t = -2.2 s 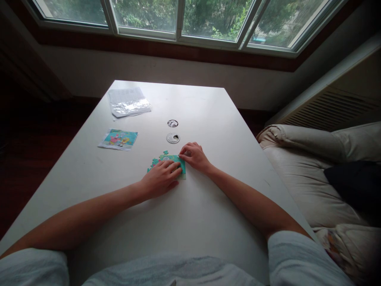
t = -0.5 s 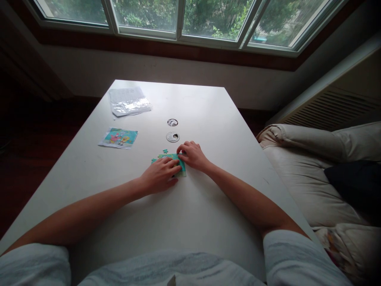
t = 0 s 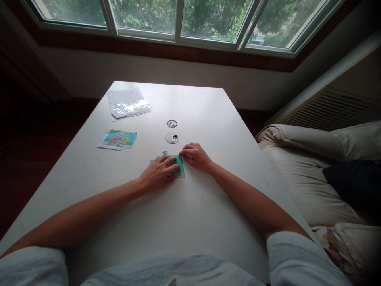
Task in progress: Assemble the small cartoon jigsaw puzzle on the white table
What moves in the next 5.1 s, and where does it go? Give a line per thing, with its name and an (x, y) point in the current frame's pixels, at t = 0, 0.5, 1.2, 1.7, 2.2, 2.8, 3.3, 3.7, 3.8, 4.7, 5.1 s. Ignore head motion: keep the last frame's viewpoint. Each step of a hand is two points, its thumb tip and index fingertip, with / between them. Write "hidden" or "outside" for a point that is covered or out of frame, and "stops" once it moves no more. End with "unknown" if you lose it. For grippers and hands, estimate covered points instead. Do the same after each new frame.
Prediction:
small cartoon jigsaw puzzle: (169, 166) (168, 166) (174, 172) (183, 170) (186, 173) (186, 173) (187, 172) (187, 170) (187, 171) (189, 174) (189, 174)
left hand: (175, 175)/(179, 169) (176, 179)/(180, 164) (180, 189)/(187, 172) (181, 194)/(190, 180) (182, 210)/(194, 183) (184, 207)/(194, 182) (183, 201)/(193, 189) (182, 201)/(192, 189) unknown
right hand: (183, 156)/(180, 157) (189, 149)/(184, 150) (190, 151)/(190, 148) (191, 146)/(190, 145) (192, 145)/(190, 144) (194, 145)/(191, 144) (193, 146)/(189, 146) (188, 152)/(185, 150) (187, 154)/(184, 151) (185, 152)/(183, 151) (197, 153)/(194, 151)

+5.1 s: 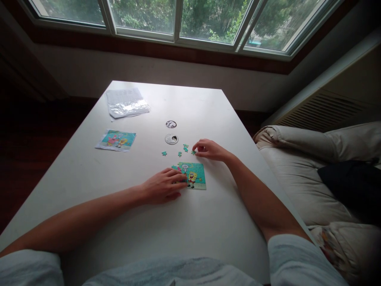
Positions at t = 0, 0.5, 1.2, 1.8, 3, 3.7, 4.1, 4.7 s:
small cartoon jigsaw puzzle: (189, 176) (190, 176) (190, 176) (190, 175) (189, 171) (180, 157) (180, 157) (182, 160)
teal jigsaw piece: (185, 146) (185, 146) (191, 148) (192, 149) (182, 141) (179, 138) (173, 142) (172, 147)
left hand: (180, 194)/(188, 187) (181, 196)/(190, 188) (180, 196)/(189, 188) (180, 196)/(189, 187) (181, 191)/(190, 181) (173, 176)/(182, 168) stops
right hand: (197, 154)/(193, 152) (189, 150)/(189, 149) (195, 146)/(190, 148) (193, 150)/(193, 149) (182, 143)/(180, 141) (180, 139)/(180, 137) (175, 143)/(172, 143) (174, 148)/(170, 148)

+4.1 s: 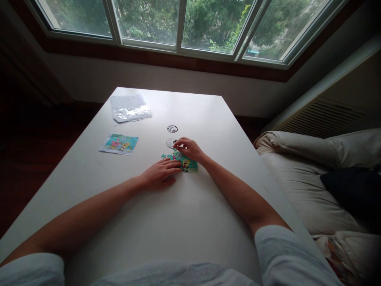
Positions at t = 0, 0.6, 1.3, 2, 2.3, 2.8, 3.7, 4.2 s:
small cartoon jigsaw puzzle: (182, 161) (183, 164) (183, 164) (184, 165) (184, 166) stops
right hand: (177, 147)/(174, 148) (176, 152)/(172, 152) (175, 153)/(173, 154) (183, 150)/(181, 148) (183, 150)/(181, 148) (183, 150)/(183, 149) (176, 155)/(173, 155) (174, 155)/(173, 155)

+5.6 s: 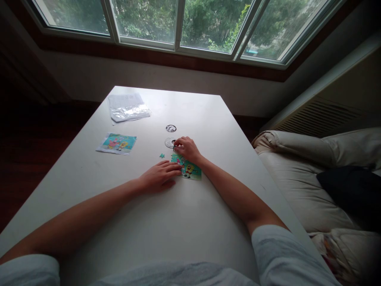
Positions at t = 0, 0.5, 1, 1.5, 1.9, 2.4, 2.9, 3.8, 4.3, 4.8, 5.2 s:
small cartoon jigsaw puzzle: (185, 167) (184, 167) (184, 167) (185, 167) (183, 165) (180, 158) stops
left hand: (174, 182)/(183, 174) (174, 183)/(183, 174) (174, 183)/(183, 175) (175, 182)/(183, 175) (174, 181)/(182, 174) (173, 175)/(179, 167) (172, 170)/(178, 162) (157, 154)/(158, 155) (161, 154)/(163, 154) (166, 151)/(165, 150) (161, 153)/(165, 149)
right hand: (176, 148)/(175, 147) (172, 151)/(171, 150) (170, 153)/(169, 153) (172, 153)/(171, 153) (170, 151)/(171, 152) (187, 147)/(185, 144) (190, 144)/(189, 144) (175, 148)/(175, 147) (172, 150)/(171, 147) (167, 152)/(168, 148) (173, 150)/(172, 150)

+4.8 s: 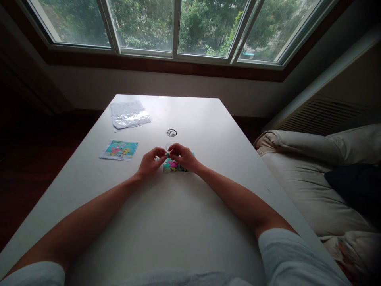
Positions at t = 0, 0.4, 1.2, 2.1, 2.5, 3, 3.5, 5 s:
left hand: (167, 156)/(166, 154) (163, 157)/(166, 154) (164, 161)/(166, 160) (157, 156)/(160, 153) (157, 159)/(159, 157) (159, 159)/(161, 157) (163, 157)/(163, 155) (171, 172)/(170, 161)
right hand: (168, 157)/(169, 152) (173, 154)/(173, 155) (173, 159)/(172, 159) (174, 159)/(172, 159) (174, 159)/(173, 159) (174, 156)/(173, 157) (173, 155)/(172, 156) (179, 148)/(177, 149)

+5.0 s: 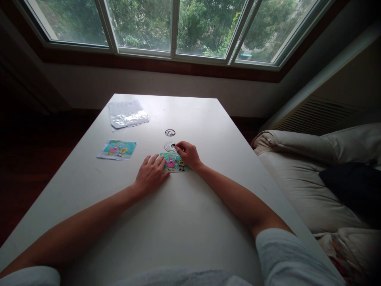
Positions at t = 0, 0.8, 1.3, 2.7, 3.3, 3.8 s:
small cartoon jigsaw puzzle: (175, 162) (176, 163) (199, 150) (203, 141) stops
left hand: (169, 172)/(168, 161) (169, 173)/(163, 155) (166, 167)/(163, 152) (168, 159)/(165, 144) unknown
right hand: (177, 147)/(176, 149) (172, 173)/(172, 158) (195, 154)/(194, 144) (181, 154)/(183, 141) (173, 168)/(172, 150) unknown

